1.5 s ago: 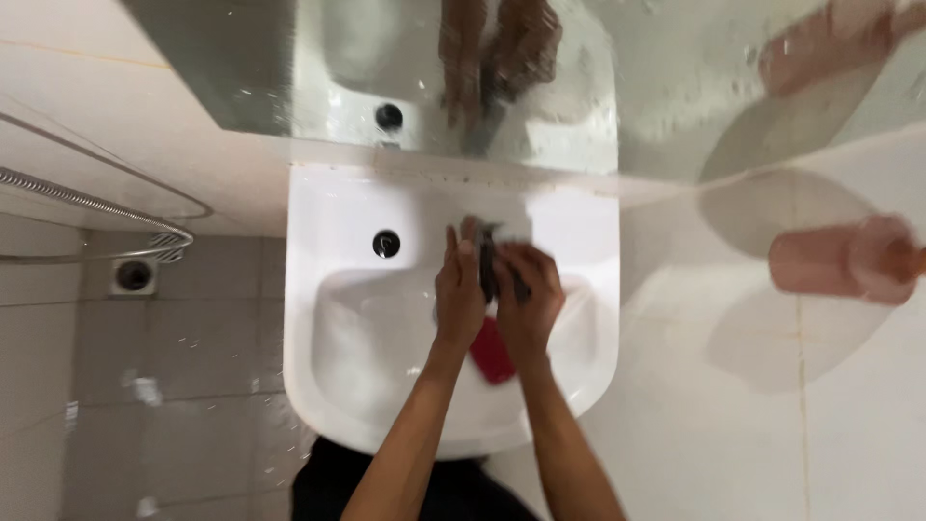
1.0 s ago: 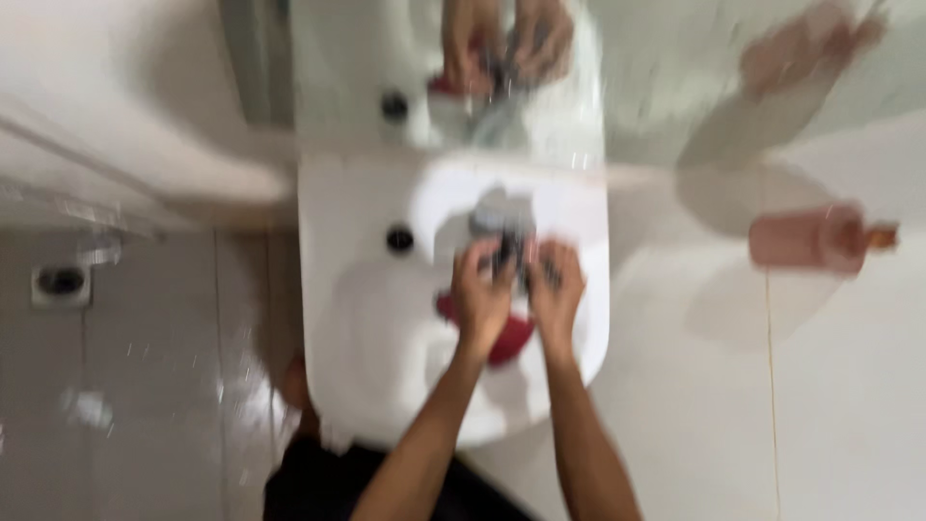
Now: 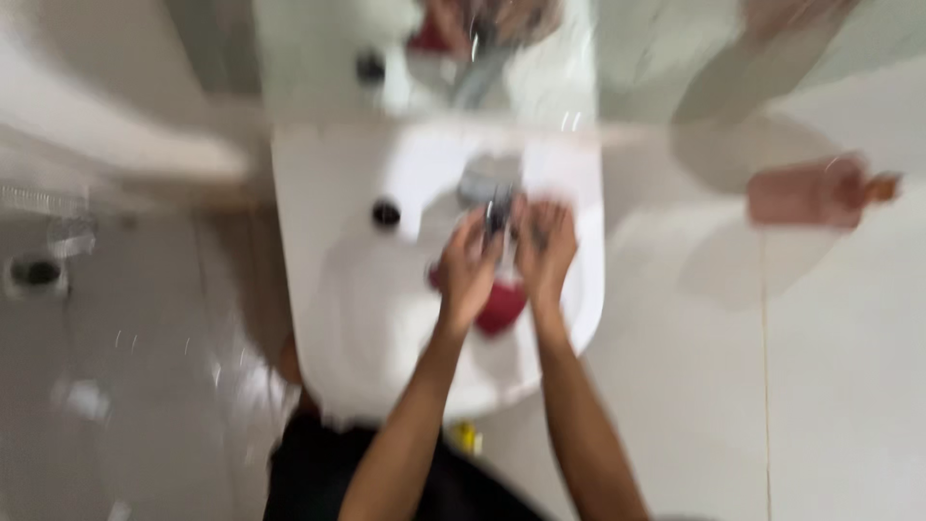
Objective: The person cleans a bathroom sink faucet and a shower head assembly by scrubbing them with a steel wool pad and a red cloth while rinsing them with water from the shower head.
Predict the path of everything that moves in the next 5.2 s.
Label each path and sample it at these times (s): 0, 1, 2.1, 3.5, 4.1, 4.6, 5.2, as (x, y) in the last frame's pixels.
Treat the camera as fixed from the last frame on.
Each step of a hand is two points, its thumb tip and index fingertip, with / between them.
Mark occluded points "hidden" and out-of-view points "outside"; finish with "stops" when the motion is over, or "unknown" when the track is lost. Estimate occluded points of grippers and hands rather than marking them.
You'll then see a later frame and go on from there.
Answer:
steel wool pad: (540, 229) (477, 203) (492, 206) (484, 216) (508, 196) (493, 193) (493, 222)
left hand: (499, 242)/(487, 215) (505, 186)/(499, 168) (514, 204)/(506, 191) (501, 198)/(501, 189) (514, 185)/(516, 173) (501, 208)/(501, 182) (487, 199)/(480, 186)
right hand: (523, 211)/(534, 214) (543, 211)/(523, 198) (553, 208)/(540, 211) (560, 216)/(541, 215) (554, 205)/(538, 210) (559, 211)/(542, 210) (565, 207)/(548, 206)

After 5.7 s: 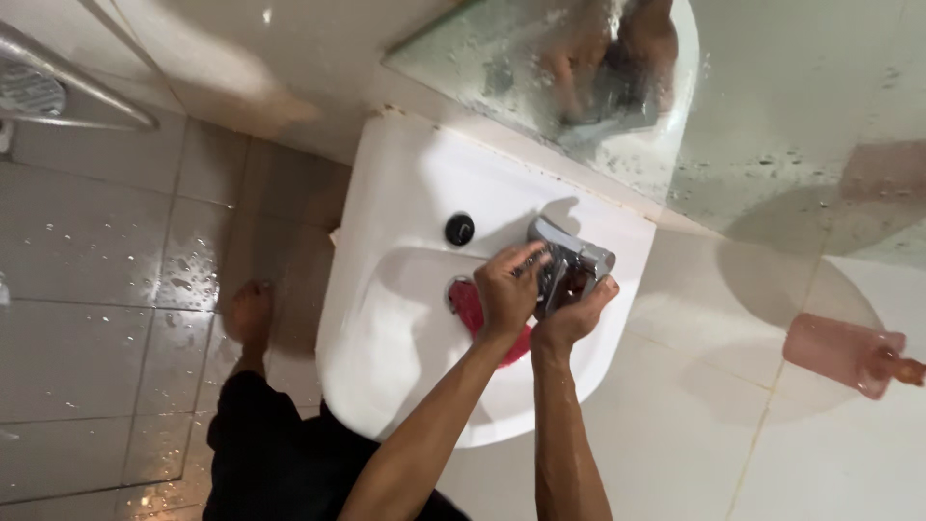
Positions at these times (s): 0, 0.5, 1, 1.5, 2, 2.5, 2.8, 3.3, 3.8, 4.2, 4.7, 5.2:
steel wool pad: (531, 268) (527, 307) (524, 326) (535, 228) (509, 284) (515, 308) (507, 298) (514, 296) (487, 283) (499, 309) (542, 254) (538, 298)
chrome sink faucet lever: (596, 271) (596, 271) (596, 271) (596, 271) (596, 271) (596, 271) (598, 270) (641, 246) (617, 255) (630, 305) (578, 289) (641, 323)
left hand: (548, 268)/(545, 254) (523, 297)/(545, 290) (522, 296)/(533, 291) (533, 237)/(538, 225) (498, 269)/(508, 263) (478, 278)/(476, 267) (548, 230)/(517, 228) (568, 237)/(568, 203) (552, 239)/(547, 211) (543, 262)/(545, 229) (509, 247)/(496, 211) (556, 286)/(566, 223)
right hand: (605, 285)/(587, 275) (605, 282)/(591, 272) (605, 287)/(593, 275) (598, 291)/(587, 272) (559, 305)/(535, 282) (513, 290)/(528, 292) (511, 274)/(525, 287) (515, 274)/(526, 291) (507, 263)/(496, 268) (512, 285)/(512, 289) (546, 262)/(564, 237) (524, 285)/(569, 279)

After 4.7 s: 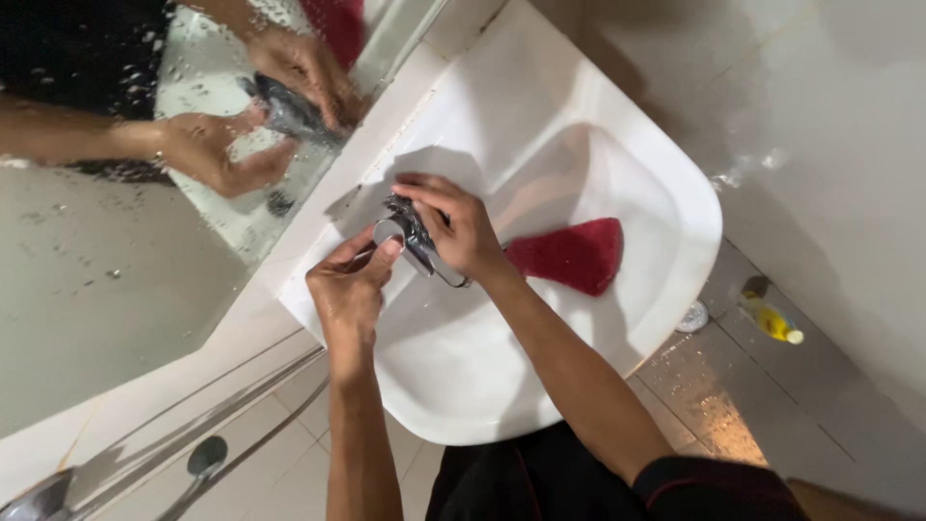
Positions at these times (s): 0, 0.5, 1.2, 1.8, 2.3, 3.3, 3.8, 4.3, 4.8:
steel wool pad: (412, 224) (446, 252) (449, 244) (431, 240) (446, 204) (415, 250) (455, 208) (450, 231) (448, 223)
chrome sink faucet lever: (401, 245) (402, 229) (406, 223) (402, 228) (404, 220) (403, 233) (396, 222) (408, 200) (386, 208)
left hand: (400, 248)/(380, 237) (433, 235)/(377, 200) (404, 222)/(405, 186) (405, 213)/(404, 182) (410, 220)/(388, 206) (409, 231)/(377, 225) (400, 224)/(396, 203) (405, 197)/(404, 177) (401, 208)/(363, 163)
right hand: (428, 218)/(410, 191) (426, 260)/(435, 215) (434, 243)/(453, 213) (424, 237)/(420, 215) (435, 206)/(441, 201) (406, 237)/(433, 236) (427, 220)/(435, 197) (433, 217)/(454, 200) (421, 215)/(425, 197)

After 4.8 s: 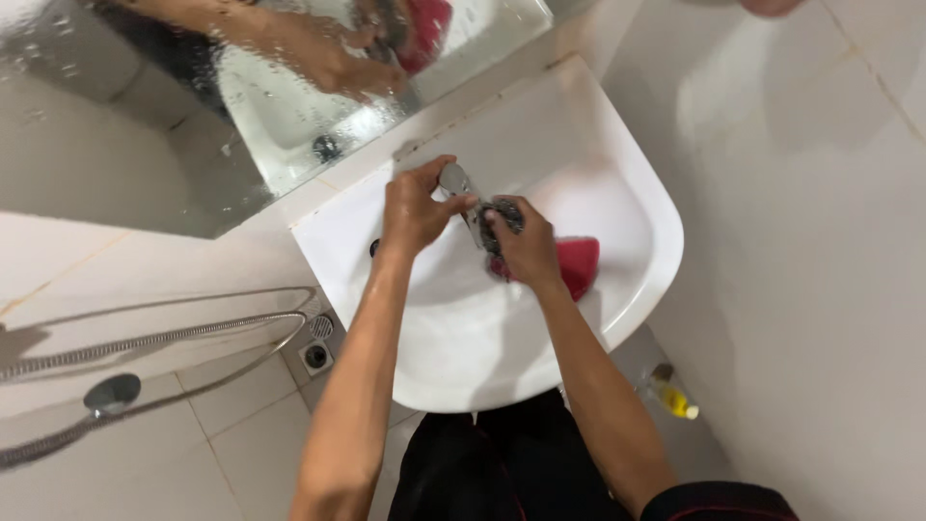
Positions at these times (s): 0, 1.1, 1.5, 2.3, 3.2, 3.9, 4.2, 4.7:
steel wool pad: (501, 223) (564, 219) (644, 172) (24, 309) hidden hidden (291, 272) (571, 324)
chrome handheld shower head: (111, 394) (111, 394) (81, 414) outside (40, 499) (87, 514) (87, 461) (157, 348)
chrome sink faucet lever: (462, 194) (398, 247) stops
chrome shower mixer lever: hidden hidden (76, 418) (76, 418) outside outside outside hidden
left hand: (475, 198)/(453, 156) (109, 412)/(116, 411) (122, 390)/(128, 386) outside (170, 463)/(148, 450) (198, 474)/(198, 479) (198, 426)/(196, 419) (253, 317)/(250, 305)
right hand: (484, 210)/(488, 199) (523, 231)/(509, 215) (610, 145)/(619, 145) outside outside outside (209, 328)/(220, 280) (544, 322)/(564, 317)

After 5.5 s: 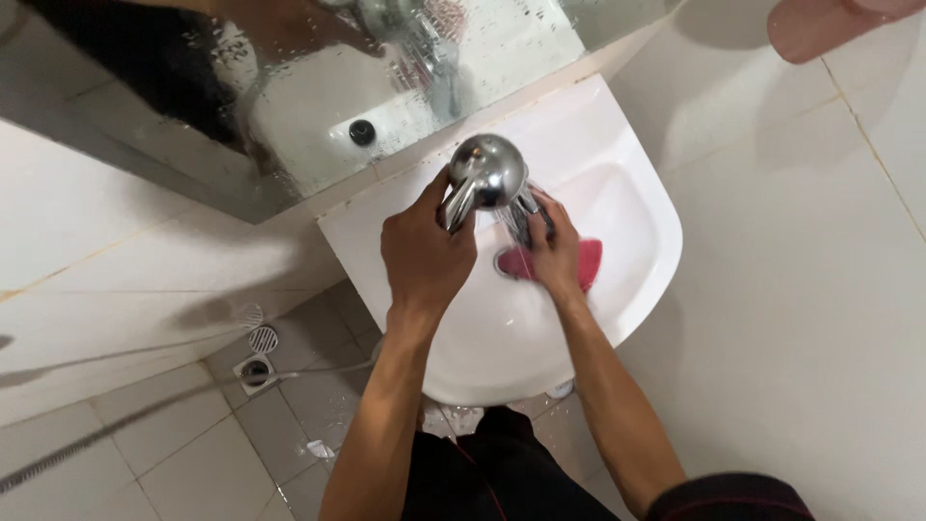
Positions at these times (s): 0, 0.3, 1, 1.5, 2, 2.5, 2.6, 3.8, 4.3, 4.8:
steel wool pad: (537, 221) (529, 302) (498, 283) stops
chrome handheld shower head: (486, 171) (453, 157) (647, 304) (660, 277) (671, 260) (666, 249) (667, 248) (631, 225) (578, 263) (471, 296)
chrome sink faucet lever: (526, 195) (526, 195) (526, 195) (571, 203) (543, 184) (540, 190) (539, 187) (522, 223) stops
left hand: (469, 206)/(449, 163) (454, 213)/(408, 154) (508, 253)/(540, 211) (546, 208)/(555, 197) (537, 197)/(526, 214) (523, 200)/(531, 209) (516, 201)/(525, 205) (506, 233)/(512, 226) (450, 242)/(460, 229) (412, 277)/(420, 248)
right hand: (538, 218)/(538, 197) (539, 280)/(538, 270) (635, 324)/(606, 339) (657, 310)/(620, 313) (666, 301)/(629, 289) (668, 291)/(633, 286) (669, 290)/(635, 285) (666, 273)/(621, 278) (599, 316)/(563, 306) (495, 339)/(473, 334)

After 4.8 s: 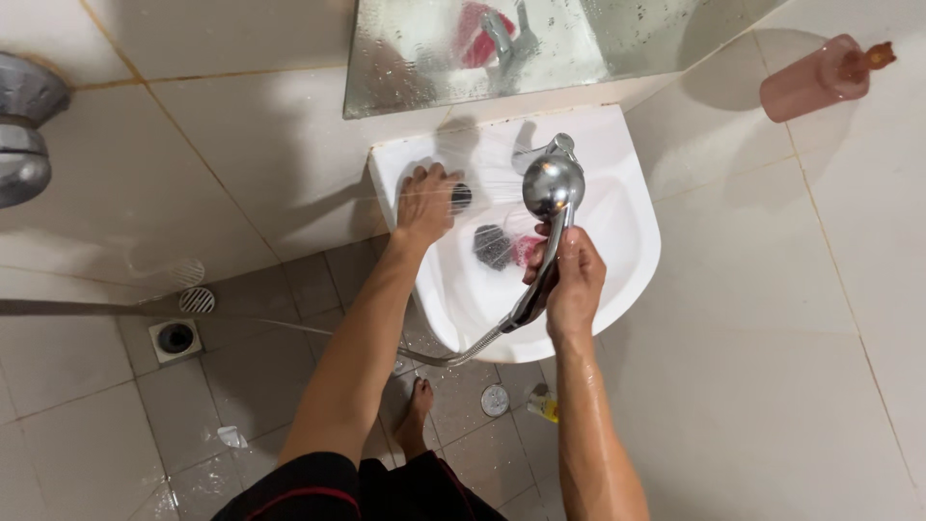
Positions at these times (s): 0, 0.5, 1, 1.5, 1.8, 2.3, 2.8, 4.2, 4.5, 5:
chrome handheld shower head: (553, 187) (582, 228) (553, 211) (390, 243) (361, 246) (305, 228) (340, 238) (519, 280) (519, 276) (509, 274)
black round drain plug: (459, 195) (459, 195) (459, 195) (459, 195) (459, 195) (459, 195) (451, 217) (559, 248) (549, 238) (538, 220)
left hand: (441, 210)/(456, 184) (238, 274)/(200, 266) outside (382, 275)/(378, 255) (364, 281)/(342, 257) (308, 261)/(297, 236) (342, 266)/(330, 240) (523, 300)/(493, 276) (527, 300)/(493, 278) (518, 296)/(484, 275)
right hand: (571, 226)/(538, 231) (558, 266)/(549, 256) (520, 245)/(514, 232) (389, 289)/(377, 282) (429, 248)/(413, 248) (381, 205)/(377, 188) (443, 227)/(445, 209) (556, 254)/(540, 239) (543, 246)/(533, 230) (528, 228)/(527, 210)

